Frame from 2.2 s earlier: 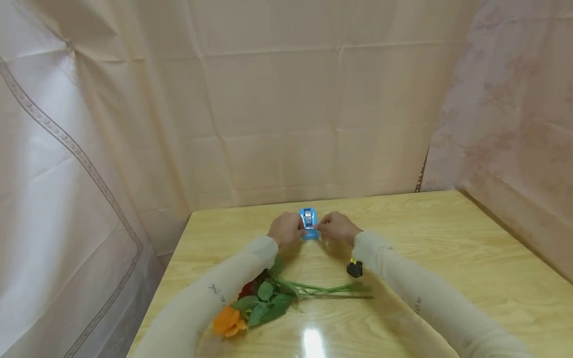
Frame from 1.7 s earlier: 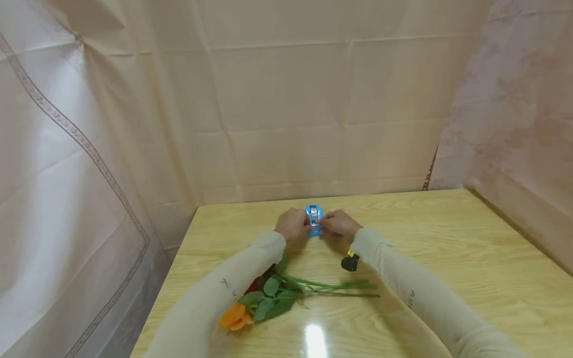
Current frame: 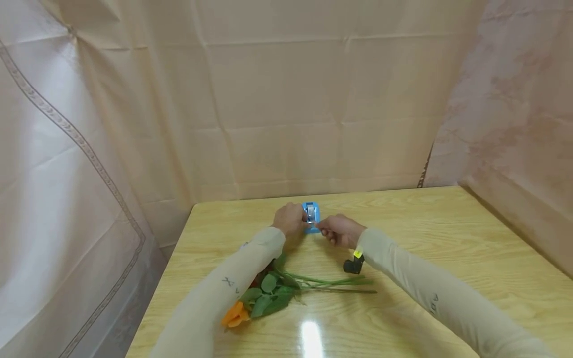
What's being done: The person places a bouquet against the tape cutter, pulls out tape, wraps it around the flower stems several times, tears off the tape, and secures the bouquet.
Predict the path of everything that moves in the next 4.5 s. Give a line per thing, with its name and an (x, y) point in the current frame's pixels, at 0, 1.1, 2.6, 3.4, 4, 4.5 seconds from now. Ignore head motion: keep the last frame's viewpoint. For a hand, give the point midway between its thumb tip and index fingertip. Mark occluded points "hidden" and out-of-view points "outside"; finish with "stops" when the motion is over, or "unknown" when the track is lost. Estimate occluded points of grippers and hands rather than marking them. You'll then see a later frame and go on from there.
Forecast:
strip of clear tape: (314, 224) (314, 233) (316, 249) (318, 256) (318, 265) (321, 278)
right hand: (318, 228) (319, 242) (321, 264) (324, 275) (323, 283) (327, 292)

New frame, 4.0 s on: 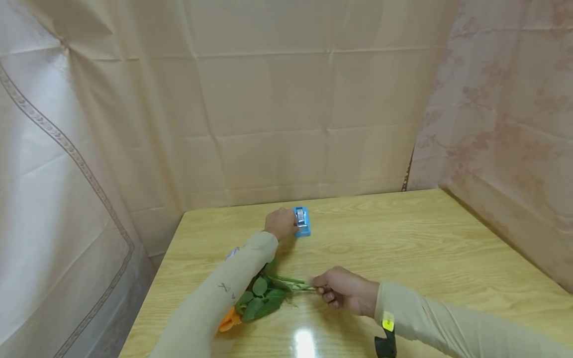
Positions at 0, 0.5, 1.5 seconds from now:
strip of clear tape: (307, 265) (310, 277) (311, 288)
left hand: (296, 233) (296, 233) (300, 288)
right hand: (312, 282) (316, 290) (320, 293)

